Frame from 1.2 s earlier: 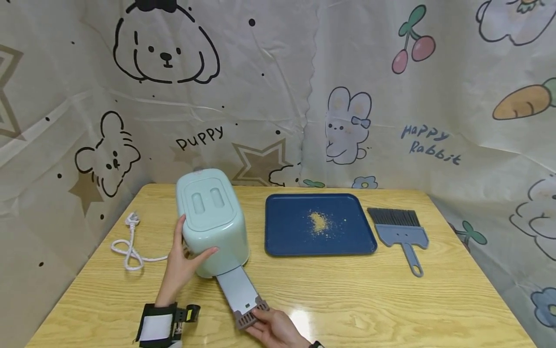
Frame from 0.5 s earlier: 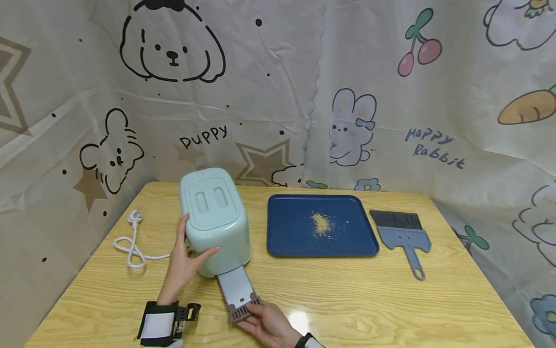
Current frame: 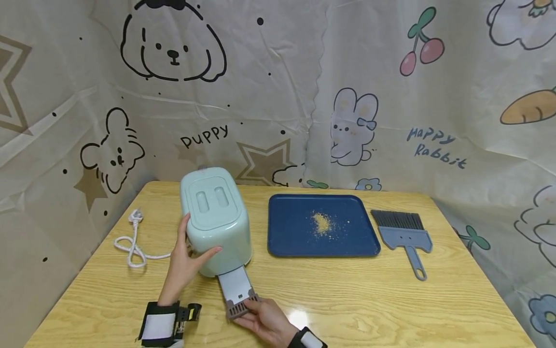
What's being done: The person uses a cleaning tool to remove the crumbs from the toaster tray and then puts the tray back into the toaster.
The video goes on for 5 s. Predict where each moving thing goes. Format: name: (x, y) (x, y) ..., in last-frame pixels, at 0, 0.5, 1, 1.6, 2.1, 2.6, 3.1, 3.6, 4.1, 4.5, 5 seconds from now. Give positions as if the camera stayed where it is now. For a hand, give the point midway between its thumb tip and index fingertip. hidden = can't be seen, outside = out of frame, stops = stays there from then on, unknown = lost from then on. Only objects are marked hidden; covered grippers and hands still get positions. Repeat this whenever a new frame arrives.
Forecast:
gray toaster crumb tray: (237, 293) (236, 289) (235, 284) (232, 281) (232, 279) stops
right hand: (238, 293) (236, 289) (232, 284) (229, 279) (229, 275) (227, 270) (225, 271) (247, 256) (237, 251) stops

